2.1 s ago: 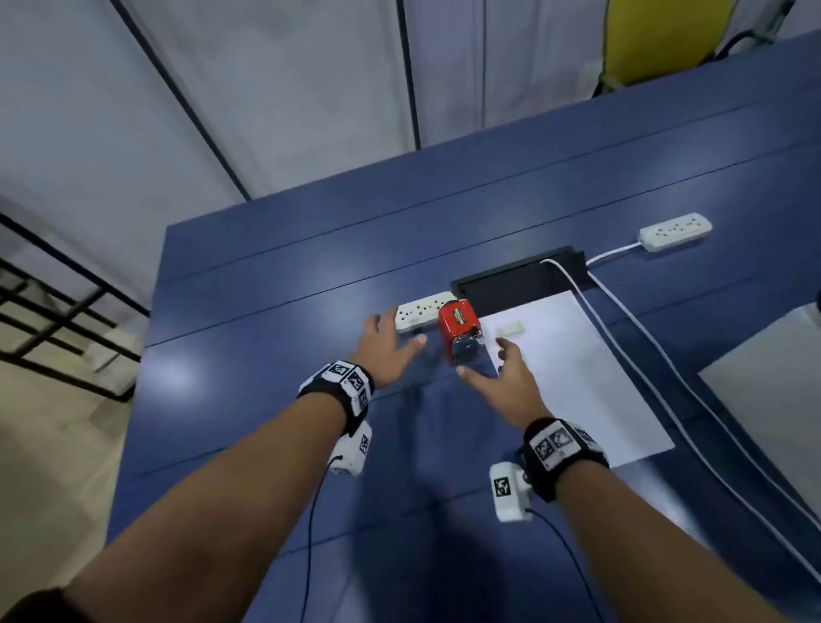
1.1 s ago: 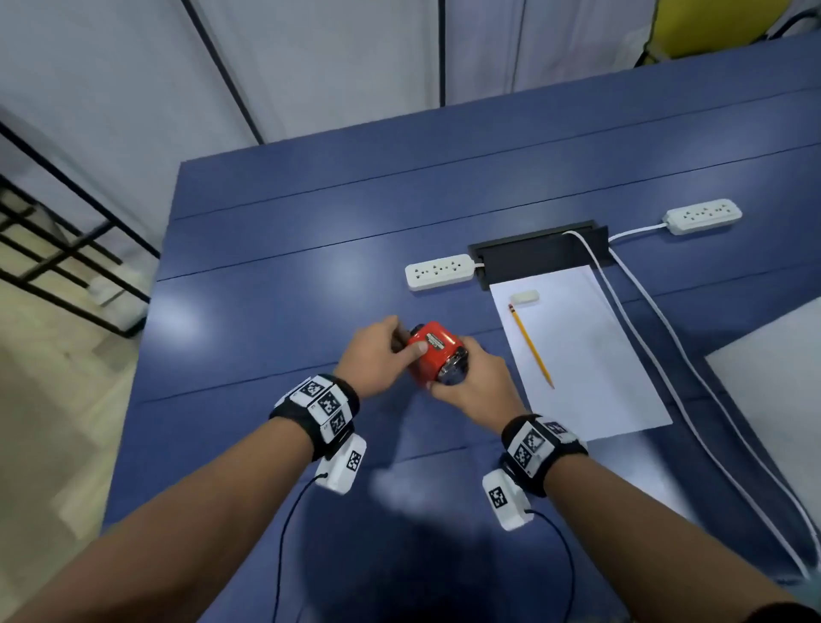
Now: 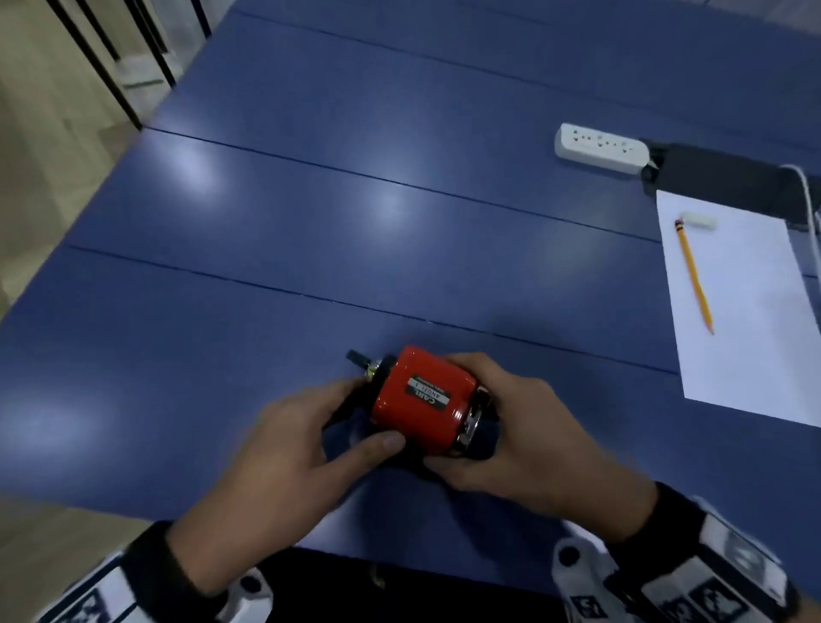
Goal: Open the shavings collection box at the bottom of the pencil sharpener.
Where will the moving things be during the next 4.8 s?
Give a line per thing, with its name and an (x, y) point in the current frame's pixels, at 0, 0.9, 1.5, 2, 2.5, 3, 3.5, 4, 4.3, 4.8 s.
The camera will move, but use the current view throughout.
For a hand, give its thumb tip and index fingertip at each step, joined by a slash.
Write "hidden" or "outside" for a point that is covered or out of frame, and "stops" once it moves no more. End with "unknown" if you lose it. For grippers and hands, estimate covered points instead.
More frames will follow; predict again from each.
red pencil sharpener: (426, 401) (423, 433) (432, 433) (451, 444) (433, 445) (434, 451) (441, 450) (439, 447) (449, 452) (445, 444)
clear plastic shavings box: hidden hidden hidden hidden (456, 502) (461, 509) (471, 506) (466, 517) (473, 512) (488, 531)
left hand: (402, 442)/(397, 394) (403, 463)/(387, 407) (393, 457)/(401, 419) (407, 484)/(464, 371) (376, 442)/(464, 388) (376, 442)/(464, 390) (378, 441)/(463, 387) (383, 472)/(464, 388) (404, 492)/(467, 388) (402, 474)/(466, 380)
right hand: (430, 467)/(431, 370) (410, 500)/(407, 382) (409, 475)/(423, 374) (422, 485)/(473, 360) (419, 523)/(489, 434) (417, 522)/(477, 471) (415, 507)/(477, 460) (418, 534)/(494, 446) (429, 517)/(483, 466) (461, 547)/(518, 484)

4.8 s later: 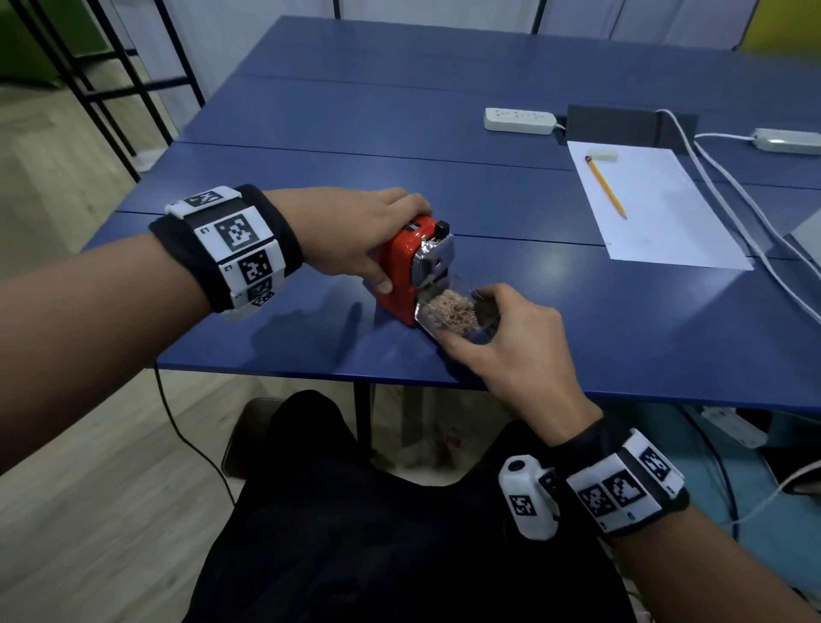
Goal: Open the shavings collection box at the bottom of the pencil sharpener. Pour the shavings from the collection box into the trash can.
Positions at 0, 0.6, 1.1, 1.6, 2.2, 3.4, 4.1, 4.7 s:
red pencil sharpener: (414, 267) (455, 239) stops
clear plastic shavings box: (454, 315) (482, 333) (476, 334) (389, 349) (255, 418) (269, 427) (279, 427) (267, 438)
left hand: (386, 292)/(422, 218) (454, 260)/(453, 189) (431, 365)/(426, 276) (375, 381)/(374, 292) (237, 466)/(233, 380) (191, 433)/(201, 425) (195, 450)/(198, 458) (196, 447)/(195, 453)
right hand: (435, 326)/(476, 296) (467, 351)/(496, 304) (471, 367)/(498, 310) (393, 388)/(409, 323) (289, 393)/(285, 409) (265, 432)/(284, 426) (283, 446)/(292, 427) (284, 445)/(280, 434)

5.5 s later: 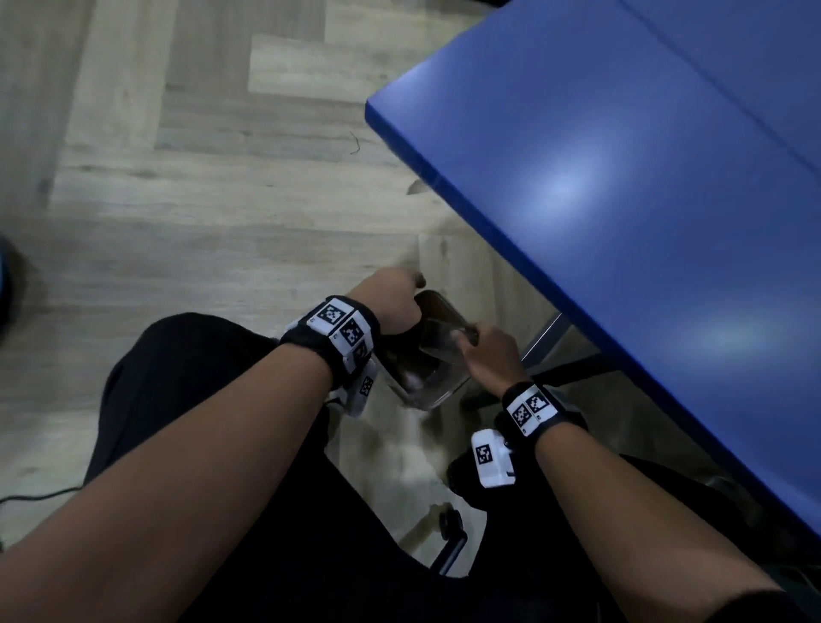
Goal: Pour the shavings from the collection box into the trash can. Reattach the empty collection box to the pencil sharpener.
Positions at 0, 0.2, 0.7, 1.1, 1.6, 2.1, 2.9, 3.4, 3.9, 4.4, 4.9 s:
clear plastic shavings box: (444, 340) (463, 341) (550, 448) outside outside outside outside outside outside outside outside
left hand: (410, 306)/(420, 287) (435, 369)/(452, 315) (523, 490)/(549, 393) outside outside outside outside outside outside outside outside
right hand: (453, 331)/(458, 339) (483, 324)/(481, 353) (593, 413)/(554, 438) outside outside outside outside outside outside outside outside

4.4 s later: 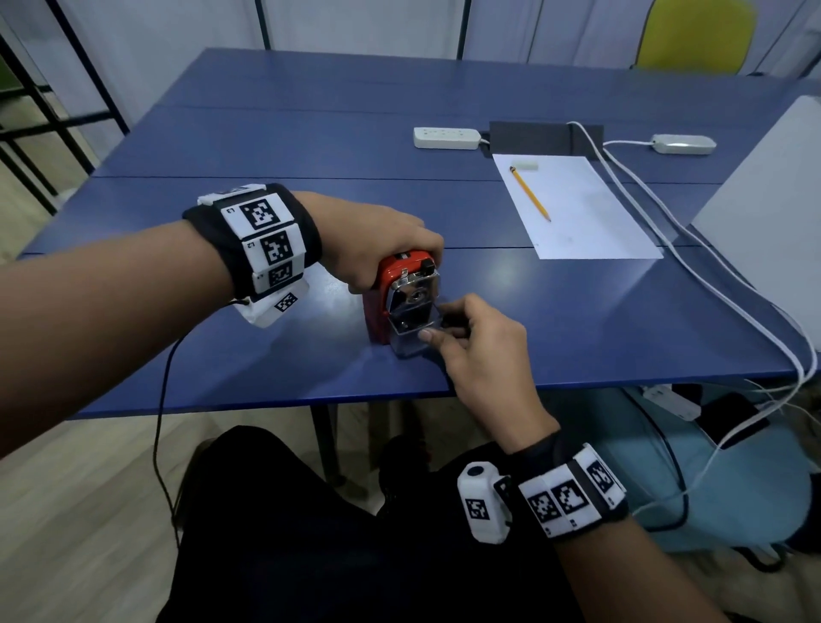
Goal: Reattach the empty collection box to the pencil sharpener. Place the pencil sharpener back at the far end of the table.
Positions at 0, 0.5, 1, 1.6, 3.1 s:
red pencil sharpener: (403, 295) (397, 285) (399, 283) (398, 283) (428, 260)
clear plastic shavings box: (416, 333) (416, 332) (415, 329) (415, 325) (440, 289)
left hand: (357, 291)/(427, 274) (397, 259)/(387, 236) (399, 253)/(387, 230) (398, 254)/(384, 234) (336, 379)/(308, 347)
right hand: (427, 332)/(438, 317) (430, 336)/(436, 313) (436, 325)/(437, 313) (403, 337)/(423, 283) (404, 290)/(446, 243)

